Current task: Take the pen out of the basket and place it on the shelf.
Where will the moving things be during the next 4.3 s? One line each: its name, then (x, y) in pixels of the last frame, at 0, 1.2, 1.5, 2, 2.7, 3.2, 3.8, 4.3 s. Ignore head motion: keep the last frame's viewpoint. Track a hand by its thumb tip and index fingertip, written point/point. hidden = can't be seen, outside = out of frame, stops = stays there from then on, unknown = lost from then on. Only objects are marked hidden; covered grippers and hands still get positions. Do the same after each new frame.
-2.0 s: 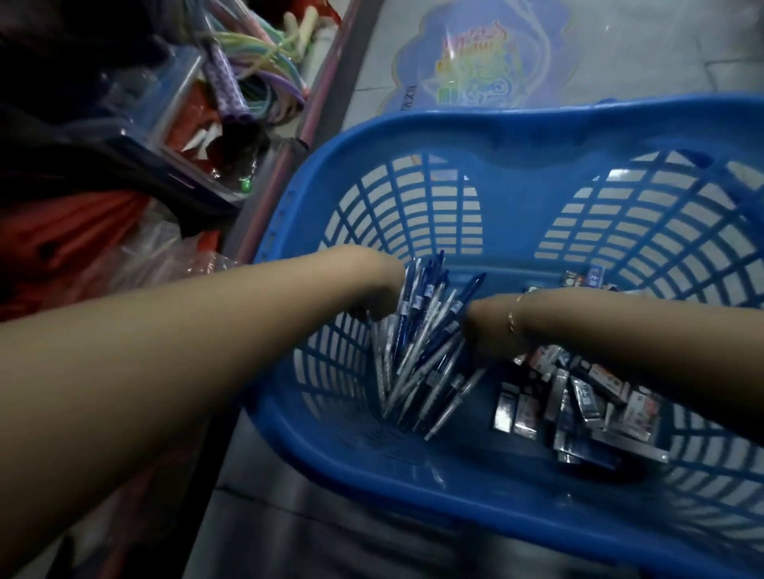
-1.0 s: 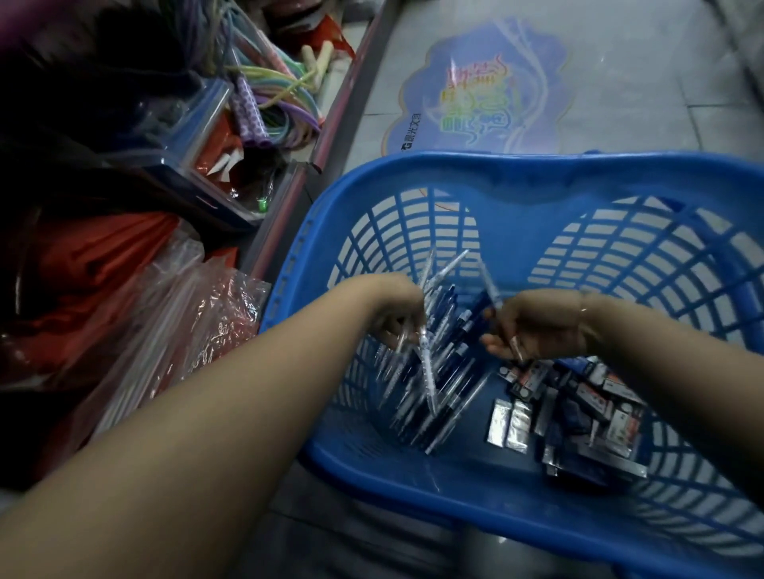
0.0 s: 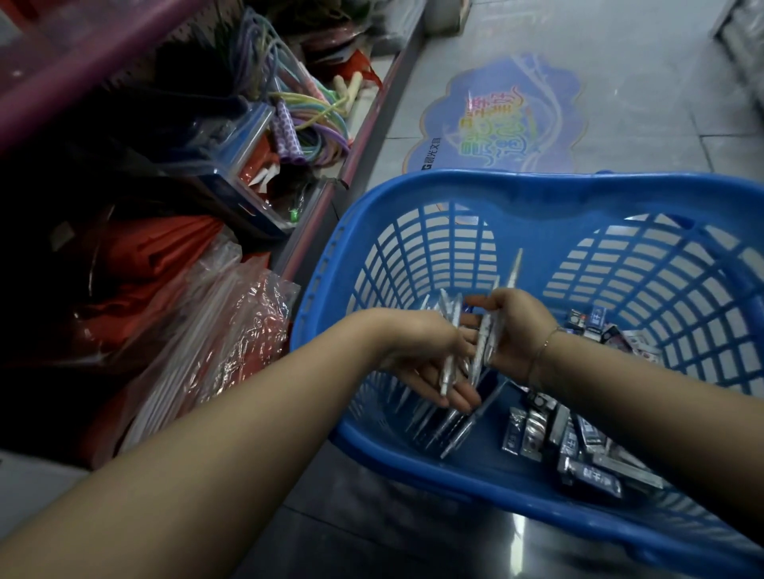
bunch of white pens: (449, 340) (439, 315) (449, 318) (438, 319) (389, 1) hidden hidden hidden
bunch of white pens: (489, 328) (510, 372) (513, 366) (529, 356) (653, 5) hidden hidden hidden
left hand: (470, 347)/(477, 366) (440, 339)/(421, 330) (432, 345)/(423, 337) (429, 334)/(424, 339) outside unknown
right hand: (476, 311)/(457, 307) (485, 384)/(500, 374) (498, 374)/(508, 360) (494, 350)/(508, 349) (551, 3)/outside unknown

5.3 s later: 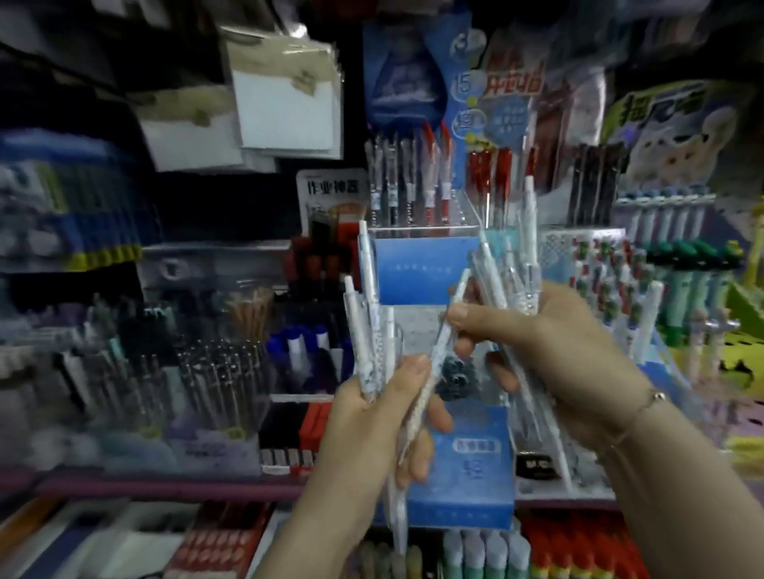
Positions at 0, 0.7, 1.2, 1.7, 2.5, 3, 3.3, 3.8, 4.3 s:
bunch of white pens: (376, 370) (303, 298) (321, 267) (353, 253) (331, 299) (278, 313) (309, 288) (295, 292) (316, 280)
bunch of white pens: (523, 328) (461, 218) (412, 208) (421, 211) (421, 269) (483, 251) (431, 244) (421, 270) (387, 305)
white retractable pen: (436, 364) (407, 252) (368, 252) (374, 253) (374, 270) (374, 279) stops
left hand: (428, 359)/(448, 407) (334, 297)/(335, 313) (340, 273)/(340, 286) (384, 267)/(375, 275) (373, 298)/(375, 322) (325, 298)/(337, 314) (336, 269)/(352, 284) (300, 250)/(334, 263) (338, 254)/(376, 253)
right hand: (446, 316)/(452, 317) (413, 223)/(427, 219) (372, 211)/(380, 209) (378, 217)/(387, 215) (363, 239)/(368, 251) (437, 222)/(443, 221) (385, 238)/(392, 240) (385, 277)/(395, 278) (335, 317)/(349, 320)

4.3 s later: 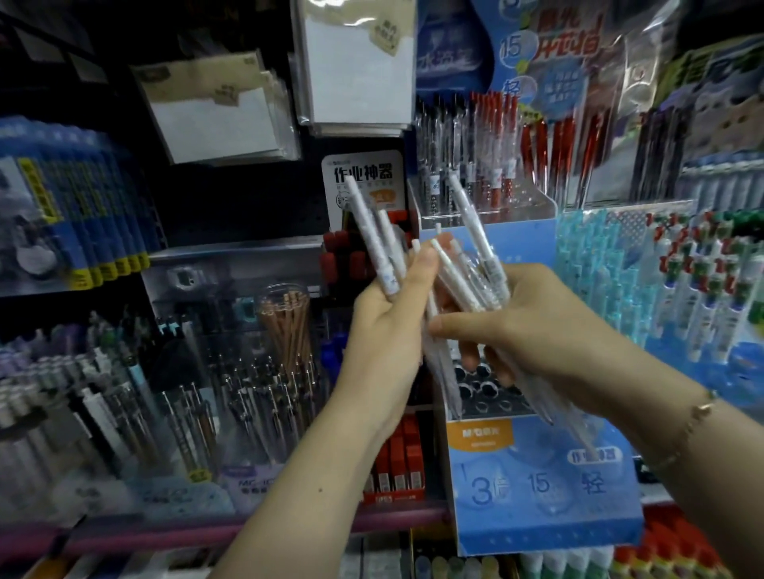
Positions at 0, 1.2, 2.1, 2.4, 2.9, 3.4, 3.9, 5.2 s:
bunch of white pens: (400, 281) (423, 265) (334, 249) (398, 300) (405, 252) (441, 302) (386, 262) (417, 235)
bunch of white pens: (495, 304) (546, 283) (596, 302) (548, 220) (607, 245) (596, 289) (546, 318) (625, 266)
left hand: (433, 248)/(467, 243) (466, 283)/(457, 249) (397, 229)/(410, 236) (471, 339)/(461, 326) (452, 266)/(443, 262) (473, 325)/(454, 327) (456, 277)/(449, 298) (446, 225)/(441, 243)
right hand: (427, 324)/(448, 326) (479, 277)/(489, 274) (524, 275)/(508, 284) (475, 254)/(489, 246) (546, 215)/(544, 220) (533, 263)/(532, 262) (489, 271)/(469, 290) (592, 211)/(580, 290)

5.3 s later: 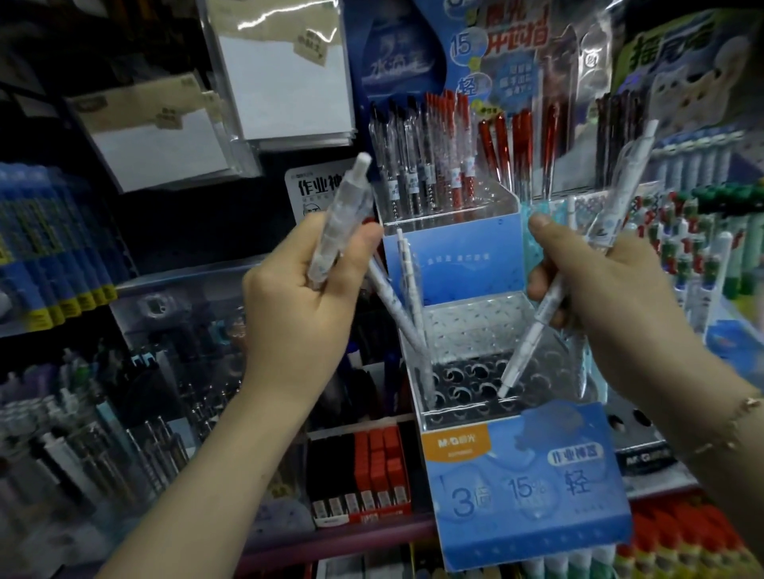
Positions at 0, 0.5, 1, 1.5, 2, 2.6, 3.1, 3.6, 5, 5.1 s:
bunch of white pens: (337, 236) (396, 275) (422, 298) (421, 327) (340, 373) (302, 277) (387, 288) (426, 317) (327, 295) (338, 292)
bunch of white pens: (579, 263) (541, 267) (528, 263) (497, 282) (517, 259) (518, 306) (545, 260) (551, 259) (442, 249) (451, 249)
left hand: (371, 228)/(372, 252) (423, 278)/(412, 304) (452, 326)/(426, 261) (485, 367)/(462, 360) (402, 383)/(428, 387) (390, 273)/(390, 273) (443, 314)/(416, 307) (519, 363)/(507, 360) (331, 230)/(375, 269) (343, 222)/(387, 259)
right hand: (541, 210)/(538, 289) (491, 231)/(506, 279) (471, 233)/(486, 276) (429, 244)/(472, 288) (468, 273)/(464, 275) (452, 305)/(459, 326) (499, 209)/(514, 287) (501, 212)/(494, 273) (415, 284)/(442, 297) (417, 289)/(441, 289)

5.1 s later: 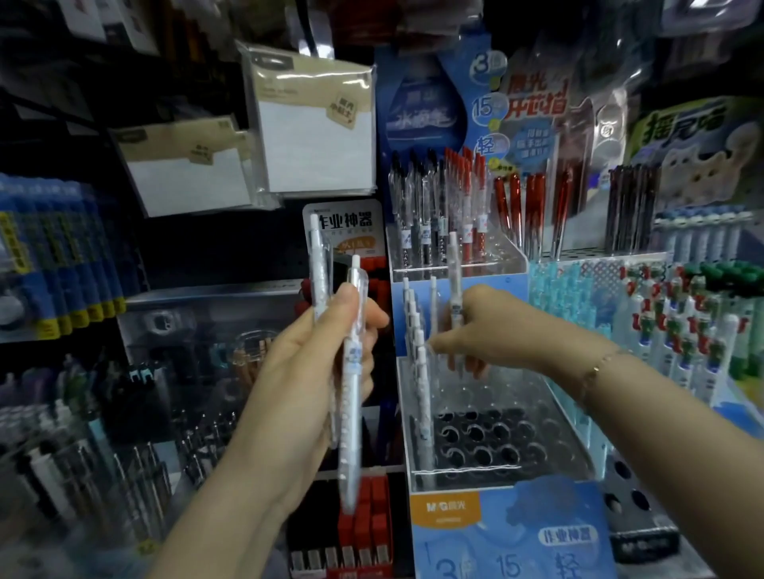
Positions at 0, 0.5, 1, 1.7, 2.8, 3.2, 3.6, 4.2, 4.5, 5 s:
bunch of white pens: (341, 352) (412, 273) (436, 214) (442, 212) (440, 292) (438, 309) (440, 343) (439, 363) (437, 356) hidden
bunch of white pens: (456, 304) (591, 322) (501, 286) (588, 239) (541, 255) (569, 280) (535, 331) (494, 330) (454, 368) (442, 372)
left hand: (354, 287)/(393, 322) (454, 288)/(478, 307) (461, 245)/(443, 242) (432, 220)/(449, 253) (460, 303)/(470, 255) (461, 291)/(466, 260) (462, 332)/(452, 309) (466, 323)/(456, 313) (453, 287)/(457, 279) (434, 278)/(452, 272)
right hand: (420, 341)/(443, 343) (466, 370)/(467, 369) (437, 314)/(449, 320) (487, 259)/(478, 239) (507, 274)/(503, 281) (523, 290)/(519, 308) (500, 338)/(509, 335) (477, 339)/(493, 306) (437, 375)/(460, 358) (427, 378)/(452, 371)

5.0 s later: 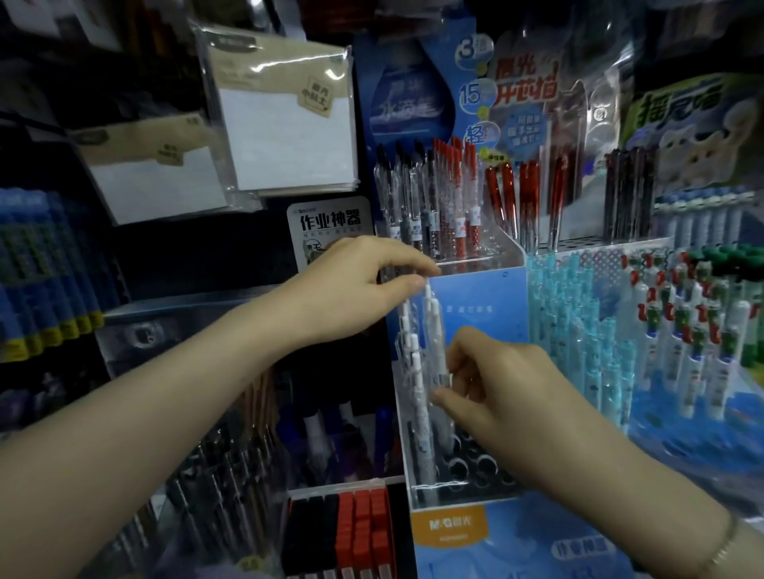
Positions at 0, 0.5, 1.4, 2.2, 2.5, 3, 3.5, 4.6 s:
bunch of white pens: (439, 376) (444, 404) (444, 404) hidden hidden hidden hidden hidden
left hand: (427, 275)/(446, 267) (460, 308)/(452, 307) (463, 282)/(489, 280) outside outside outside outside outside
right hand: (424, 382)/(450, 374) (423, 395)/(456, 403) (453, 401)/(500, 435) outside outside outside outside outside

